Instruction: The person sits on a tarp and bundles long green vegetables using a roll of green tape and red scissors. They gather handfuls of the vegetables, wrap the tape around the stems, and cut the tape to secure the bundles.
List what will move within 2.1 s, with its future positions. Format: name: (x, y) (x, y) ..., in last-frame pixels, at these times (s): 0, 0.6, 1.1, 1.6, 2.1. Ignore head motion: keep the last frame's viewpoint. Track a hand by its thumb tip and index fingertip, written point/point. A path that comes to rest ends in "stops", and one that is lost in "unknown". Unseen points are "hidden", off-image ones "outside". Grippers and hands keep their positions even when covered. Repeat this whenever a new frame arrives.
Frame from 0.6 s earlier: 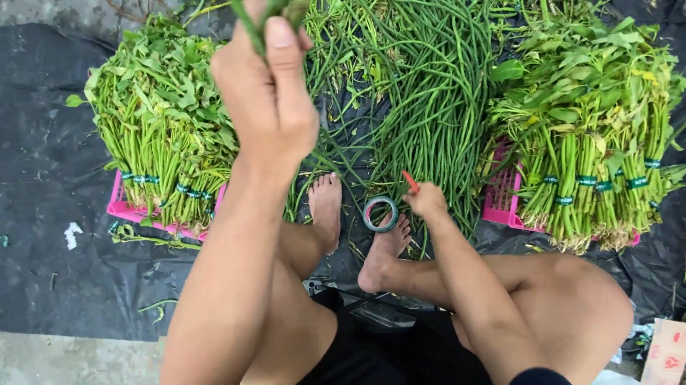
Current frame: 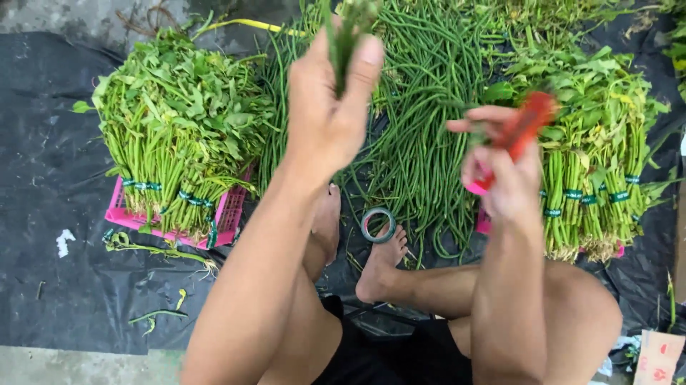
bunch of long green beans: (345, 45) (476, 96) (506, 138) (502, 149) (513, 150)
red utility knife: (517, 134) (599, 198) (635, 168) (603, 162) (590, 150)
left hand: (373, 44)/(386, 46) (498, 117)/(518, 84) (522, 159)/(549, 149) (509, 172)/(523, 179) (513, 167)/(528, 177)
right hand: (479, 157)/(478, 112) (501, 184)/(514, 163) (534, 157)/(555, 151) (517, 165)/(530, 162) (531, 154)/(534, 139)

